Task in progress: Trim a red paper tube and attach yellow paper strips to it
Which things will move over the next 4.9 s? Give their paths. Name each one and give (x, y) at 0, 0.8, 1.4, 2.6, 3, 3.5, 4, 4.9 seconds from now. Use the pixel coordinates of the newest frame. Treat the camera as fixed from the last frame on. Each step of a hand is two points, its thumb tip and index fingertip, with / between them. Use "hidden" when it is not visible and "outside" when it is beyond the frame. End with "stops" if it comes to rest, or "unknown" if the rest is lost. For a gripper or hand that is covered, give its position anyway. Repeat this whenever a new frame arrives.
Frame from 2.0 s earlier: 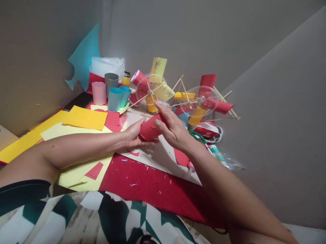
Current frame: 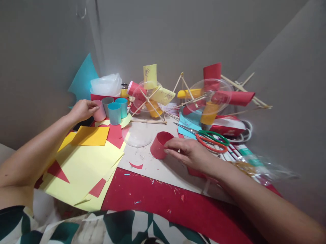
pale yellow paper piece with curved cutouts: (122, 121) (122, 121) (122, 121) (134, 116) (134, 98) (186, 115) (161, 172) (160, 192)
left hand: (100, 109)/(101, 109) (109, 133)/(109, 131) (124, 147)/(120, 146) (132, 122)/(131, 125) (127, 97)/(121, 100) (149, 117)/(149, 122) (119, 119)/(121, 113) (164, 184)/(162, 185)
right hand: (166, 151)/(166, 153) (182, 183)/(168, 169) (149, 218)/(140, 209) (148, 208)/(142, 203) (157, 197)/(152, 192) (187, 188)/(181, 144) (174, 185)/(170, 190) (186, 157)/(184, 148)

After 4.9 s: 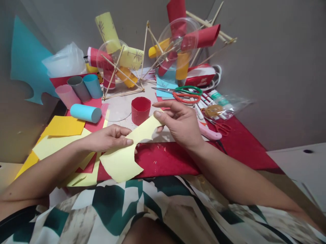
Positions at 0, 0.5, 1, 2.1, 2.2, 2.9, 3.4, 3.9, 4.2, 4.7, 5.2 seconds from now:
pale yellow paper piece with curved cutouts: (130, 149) (133, 142) (128, 154) (131, 154) (134, 157) (122, 126) (110, 112) (113, 115) (104, 110) (120, 118) (100, 117)
scissors with orange and green handles: (182, 94) (182, 94) (182, 94) (182, 94) (182, 94) (177, 92) (174, 95) (167, 106) (180, 102) (162, 118) (132, 127)
light blue plastic cup: (86, 113) (86, 113) (89, 115) (80, 100) stops
left hand: (138, 143)/(140, 145) (100, 121)/(100, 120) (80, 112)/(76, 104) (135, 136)/(135, 132) (149, 150)/(142, 161) (119, 104)/(129, 112) (105, 95)/(113, 110) (103, 93)/(122, 103) (100, 104)/(109, 107) (114, 118)/(127, 105) (113, 139)/(117, 145)
right hand: (152, 113)/(152, 107) (162, 110)/(162, 102) (155, 121)/(154, 111) (153, 117)/(148, 112) (159, 117)/(152, 112) (179, 98)/(181, 93) unknown

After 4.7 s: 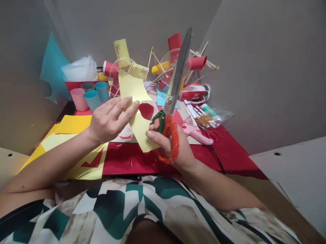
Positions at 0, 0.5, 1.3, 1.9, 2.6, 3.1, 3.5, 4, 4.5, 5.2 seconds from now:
pale yellow paper piece with curved cutouts: (137, 112) (118, 112) (103, 98) (94, 100) (104, 113) (105, 115) (106, 113) (107, 113) (107, 112) (105, 110)
scissors with orange and green handles: (169, 113) (142, 123) (159, 135) (153, 140) stops
left hand: (127, 115)/(139, 105) (124, 133)/(126, 140) (108, 101)/(103, 89) (107, 105)/(92, 85) (116, 125)/(106, 95) (117, 124)/(115, 101) (116, 117)/(112, 114) (119, 119)/(117, 118) (119, 117)/(116, 122) (117, 116)/(114, 106)
right hand: (146, 131)/(153, 130) (129, 140)/(138, 132) (149, 145)/(150, 139) (144, 148)/(147, 146) (143, 148)/(148, 149) (143, 150)/(151, 151) (144, 147)/(155, 151) (146, 150)/(149, 150) (145, 149)/(146, 149) (145, 147)/(147, 149)

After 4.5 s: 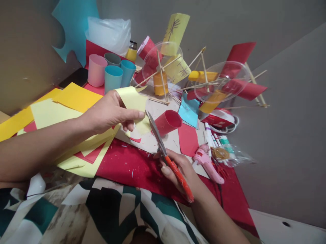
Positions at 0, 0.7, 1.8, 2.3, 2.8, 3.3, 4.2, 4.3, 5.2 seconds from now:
pale yellow paper piece with curved cutouts: (133, 102) (134, 98) (135, 105) (135, 107) (133, 105) (135, 99) (140, 109) (137, 102) (139, 82)
left hand: (148, 116)/(140, 119) (148, 115)/(147, 98) (148, 121)/(151, 102) (149, 127)/(155, 104) (150, 127)/(154, 104) (149, 116)/(143, 114) (148, 115)/(144, 116) (145, 110)/(145, 106) (152, 120)/(151, 104)
right hand: (159, 166)/(156, 162) (161, 164)/(158, 163) (157, 164)/(162, 171) (156, 167)/(155, 164) (154, 165)/(162, 172) (154, 165)/(155, 165) (154, 163)/(162, 170) (154, 162)/(162, 170) (154, 163)/(159, 169)

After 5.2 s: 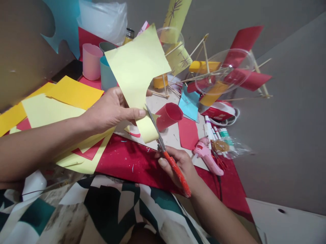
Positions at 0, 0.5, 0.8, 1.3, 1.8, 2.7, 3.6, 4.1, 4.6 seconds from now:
pale yellow paper piece with curved cutouts: (138, 71) (144, 72) (143, 74) (147, 72) (150, 79) (147, 79) (155, 83) (153, 85) (153, 86)
scissors with orange and green handles: (165, 152) (163, 152) (163, 152) (163, 151) (163, 151) (172, 164) (170, 158) (167, 153) (172, 162)
left hand: (152, 113)/(151, 96) (153, 122)/(149, 113) (150, 127)/(148, 113) (149, 106)/(145, 105) (153, 114)/(147, 118) (149, 102)/(143, 105) (148, 109)/(140, 118) (152, 111)/(141, 122) (148, 101)/(141, 110)
right hand: (155, 158)/(160, 164) (156, 161)/(156, 160) (154, 159)/(160, 164) (154, 157)/(161, 164) (155, 160)/(157, 161) (153, 161)/(158, 165) (155, 161)/(159, 162) (157, 158)/(163, 165) (151, 167)/(158, 163)

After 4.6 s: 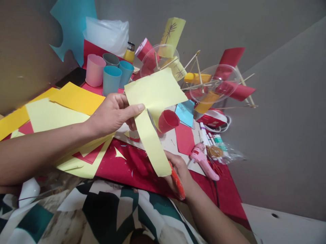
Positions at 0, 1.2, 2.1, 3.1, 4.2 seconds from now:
pale yellow paper piece with curved cutouts: (154, 95) (156, 99) (161, 107) (164, 113) (167, 115)
scissors with orange and green handles: (171, 166) (168, 161) (164, 157) stops
left hand: (149, 108)/(142, 116) (148, 111)/(139, 123) (150, 120)/(145, 130) (152, 117)/(146, 125) (154, 130)/(148, 137)
right hand: (151, 171)/(157, 167) (153, 162)/(155, 167) stops

